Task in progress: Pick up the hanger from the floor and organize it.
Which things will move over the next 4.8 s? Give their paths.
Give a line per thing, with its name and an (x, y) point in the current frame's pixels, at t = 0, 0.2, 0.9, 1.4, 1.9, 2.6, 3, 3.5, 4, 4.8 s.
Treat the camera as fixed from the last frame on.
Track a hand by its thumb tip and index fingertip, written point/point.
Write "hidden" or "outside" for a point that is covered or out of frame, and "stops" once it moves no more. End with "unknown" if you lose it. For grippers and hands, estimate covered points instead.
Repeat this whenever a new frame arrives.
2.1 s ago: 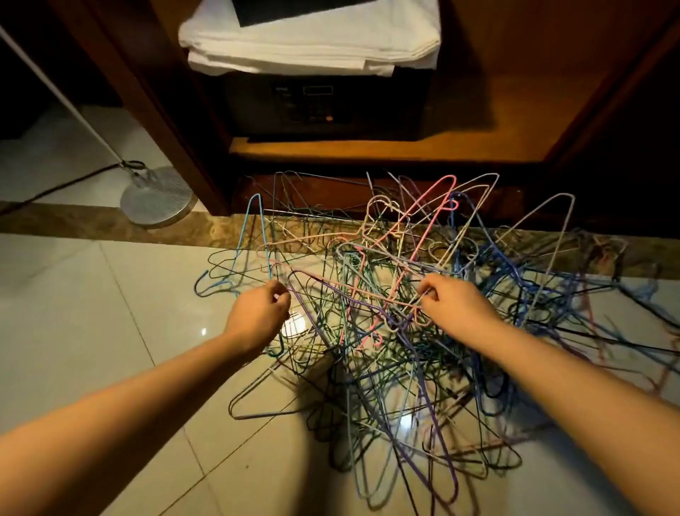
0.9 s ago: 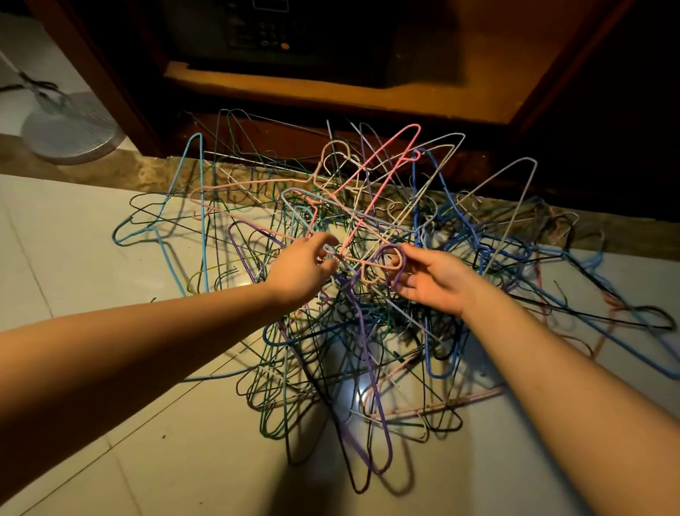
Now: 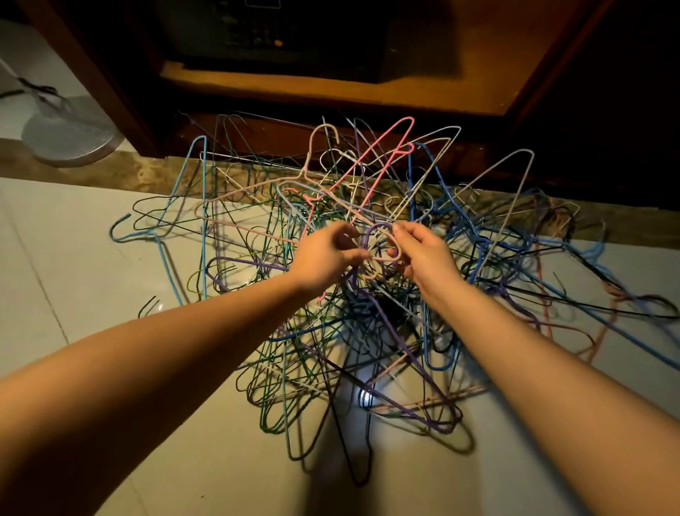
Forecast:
purple hanger: (345, 317) (346, 316) (345, 310) (344, 297) (345, 304) (350, 306) (356, 320) (318, 394) (326, 410) (278, 343)
left hand: (369, 251)/(363, 237) (370, 245)/(371, 239) (356, 220)/(358, 227) (339, 213)/(346, 217) (353, 218)/(361, 224) (354, 203)/(353, 221) (363, 213)/(361, 227) (308, 205)/(309, 213) (280, 319)/(282, 295) (169, 291)/(166, 305)
right hand: (390, 226)/(385, 225) (384, 255)/(396, 240) (387, 266)/(379, 259) (379, 263)/(376, 258) (384, 253)/(380, 250) (389, 255)/(383, 241) (402, 236)/(394, 230) (392, 256)/(407, 248) (358, 317)/(359, 306) (283, 223)/(310, 174)

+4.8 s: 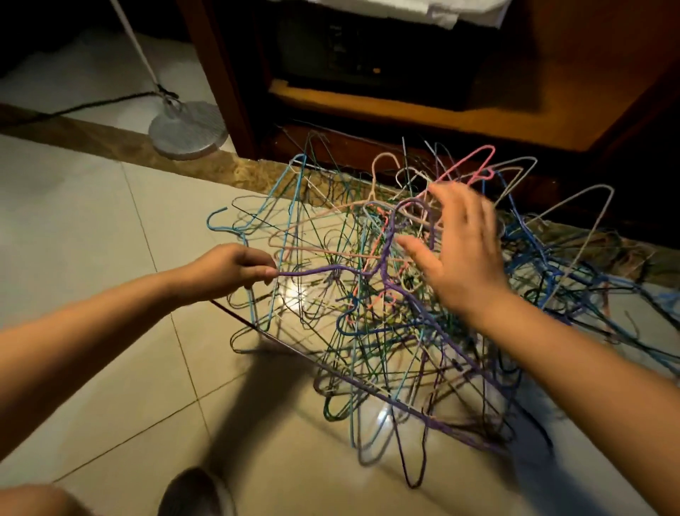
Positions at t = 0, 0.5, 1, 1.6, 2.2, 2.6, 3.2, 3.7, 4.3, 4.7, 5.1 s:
purple hanger: (372, 330) (302, 262) (217, 261) (218, 283) (212, 272) (209, 281) (232, 284) (279, 231) (247, 266) (194, 259) (228, 275)
pale pink hanger: (367, 229) (367, 229) (364, 236) (357, 213) (347, 223) (356, 236) (386, 197) (306, 191) (285, 236) (336, 237) (283, 280)
left hand: (280, 273)/(278, 283) (294, 253)/(321, 232) (225, 207)/(246, 202) (220, 233)/(229, 217) (205, 227)/(204, 205) (223, 233)/(215, 213) (235, 235)/(235, 217) (295, 162)/(304, 153) (279, 209)/(293, 205) (203, 213)/(214, 192) (237, 214)/(244, 190)
right hand: (397, 227)/(421, 188) (348, 209)/(341, 206) (404, 193)/(411, 180) (429, 200)/(423, 210) (410, 223)/(395, 237) (419, 232)/(409, 244) (444, 218)/(427, 226) (295, 242)/(287, 255) (274, 137)/(273, 152) (298, 124)/(305, 130) (246, 193)/(250, 200)

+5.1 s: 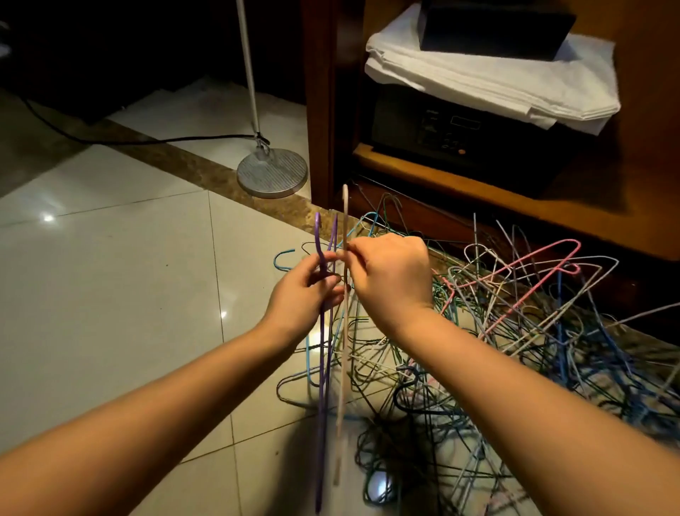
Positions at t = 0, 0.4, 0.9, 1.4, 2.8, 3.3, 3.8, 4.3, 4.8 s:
purple hanger: (324, 335) (320, 327) (212, 359) (211, 333) (236, 292) (222, 286) (306, 297) (410, 363) (397, 336)
pale pink hanger: (344, 335) (326, 332) (217, 359) (218, 335) (240, 297) (229, 287) (313, 300) (422, 367) (400, 338)
light blue hanger: (331, 293) (331, 293) (331, 293) (332, 281) (326, 277) (302, 247) (344, 290) (431, 346) (394, 325)
left hand: (332, 271)/(344, 250) (332, 285)/(347, 263) (227, 280)/(235, 290) (215, 284)/(223, 299) (282, 260)/(284, 251) (229, 247)/(234, 241) (322, 243)/(327, 225) (427, 289)/(442, 267) (455, 261)/(452, 279)
right hand: (346, 253)/(347, 260) (327, 255)/(324, 257) (303, 309)/(314, 304) (315, 325)/(311, 324) (313, 313)/(309, 304) (299, 284)/(293, 276) (365, 328)/(349, 324) (452, 393)/(438, 389) (542, 392)/(527, 382)

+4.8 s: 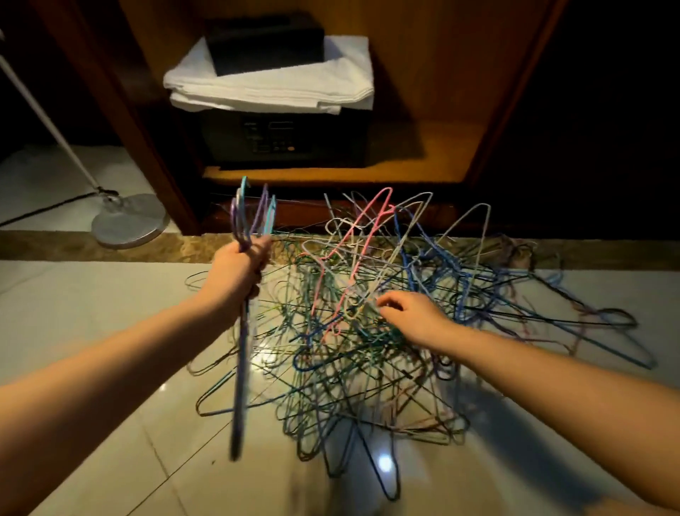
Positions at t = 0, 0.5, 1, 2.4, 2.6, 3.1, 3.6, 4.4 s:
purple hanger: (244, 309) (267, 298) (282, 292) (288, 293) (288, 294) (288, 303) (261, 305) (242, 291)
pale pink hanger: (248, 309) (270, 299) (285, 294) (290, 293) (290, 294) (290, 303) (263, 306) (244, 293)
light blue hanger: (253, 303) (271, 304) (288, 299) (290, 296) (291, 297) (291, 306) (264, 308) (247, 295)
lavender-gray hanger: (377, 287) (381, 291) (389, 287) (394, 293) (393, 293) (388, 283) (368, 278) (380, 291)
left hand: (269, 236)/(268, 250) (315, 249)/(311, 256) (316, 249)/(312, 246) (316, 254)/(317, 255) (312, 254)/(316, 254) (304, 247)/(312, 246) (283, 238)/(291, 245) (258, 239)/(264, 257)
right hand: (378, 304)/(372, 303) (432, 301)/(436, 305) (440, 298)/(442, 304) (474, 323)/(473, 326) (453, 329)/(457, 330) (434, 294)/(435, 306) (424, 284)/(418, 289) (431, 290)/(423, 297)

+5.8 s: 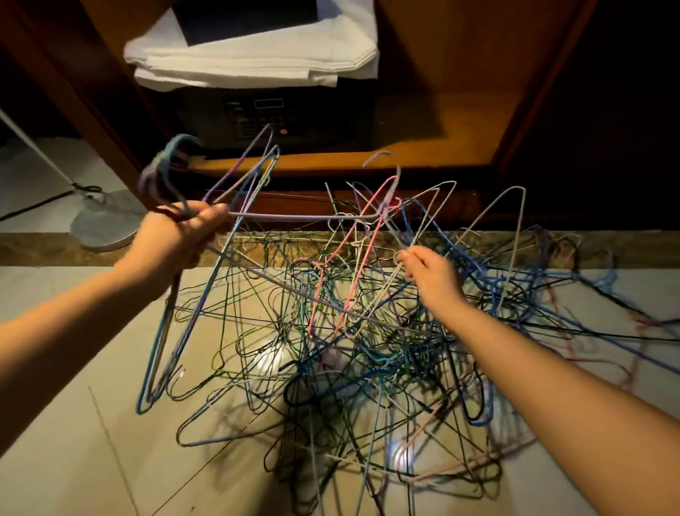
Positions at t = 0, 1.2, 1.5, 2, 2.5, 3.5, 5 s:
purple hanger: (200, 261) (244, 284) (249, 283) (169, 319) (149, 316) (160, 308) (220, 322)
pale pink hanger: (202, 266) (252, 285) (258, 284) (173, 321) (153, 320) (164, 316) (222, 328)
light blue hanger: (206, 270) (260, 286) (266, 286) (178, 326) (158, 324) (168, 324) (219, 339)
lavender-gray hanger: (351, 261) (264, 265) (268, 275) (182, 318) (160, 320) (171, 319) (227, 333)
bright pink hanger: (351, 264) (351, 264) (351, 264) (351, 264) (347, 265) (360, 274) (354, 277)
left hand: (223, 203)/(232, 227) (230, 216)/(235, 202) (243, 214)/(242, 190) (200, 241)/(208, 246) (179, 259)/(187, 257) (201, 281)/(209, 275) (273, 294)/(280, 279)
right hand: (402, 253)/(392, 260) (275, 282)/(269, 274) (274, 295)/(271, 300) (365, 257)/(360, 245) (319, 267)/(324, 256) (323, 260)/(326, 256) (435, 320)/(447, 292)

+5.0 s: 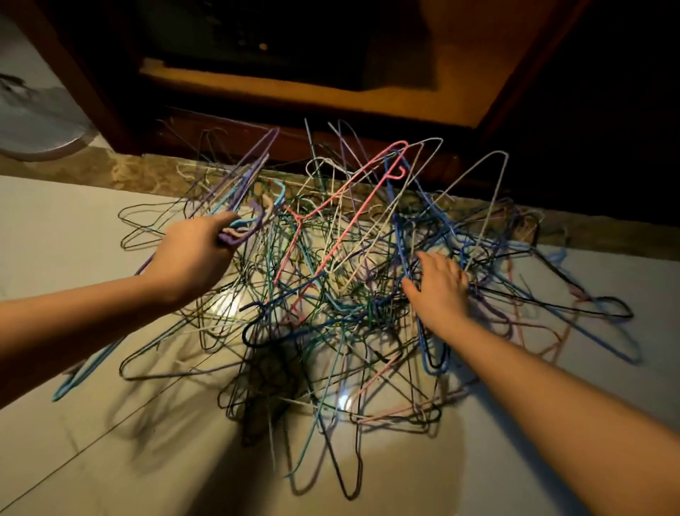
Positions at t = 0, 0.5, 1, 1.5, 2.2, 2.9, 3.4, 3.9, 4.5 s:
purple hanger: (175, 250) (177, 241) (171, 237) (118, 212) (147, 233) (145, 235) (144, 237) (167, 250) (263, 220)
pale pink hanger: (177, 256) (179, 248) (174, 244) (125, 219) (153, 239) (150, 241) (149, 243) (172, 256) (263, 228)
light blue hanger: (173, 268) (175, 258) (173, 253) (131, 229) (154, 250) (153, 251) (150, 253) (171, 266) (259, 238)
lavender-gray hanger: (183, 263) (185, 253) (180, 248) (136, 224) (161, 245) (159, 246) (157, 249) (178, 262) (267, 234)
bright pink hanger: (329, 223) (329, 223) (322, 214) (250, 198) (309, 219) stops
white hanger: (372, 213) (375, 206) (364, 194) (364, 194) (362, 194) (362, 198) (363, 202) (364, 209) (395, 211)
left hand: (238, 226)/(247, 212) (234, 220)/(243, 209) (227, 209)/(236, 198) (167, 160)/(166, 159) (201, 195)/(205, 198) (199, 191)/(203, 193) (198, 194)/(202, 196) (225, 213)/(229, 211) (299, 217)/(315, 199)
right hand: (402, 274)/(417, 249) (374, 231)/(368, 224) (348, 194)/(351, 182) (246, 223)/(238, 178) (335, 241)/(351, 210) (319, 263)/(333, 249) (343, 270)/(355, 241) (340, 276)/(343, 245) (444, 289)/(441, 283)

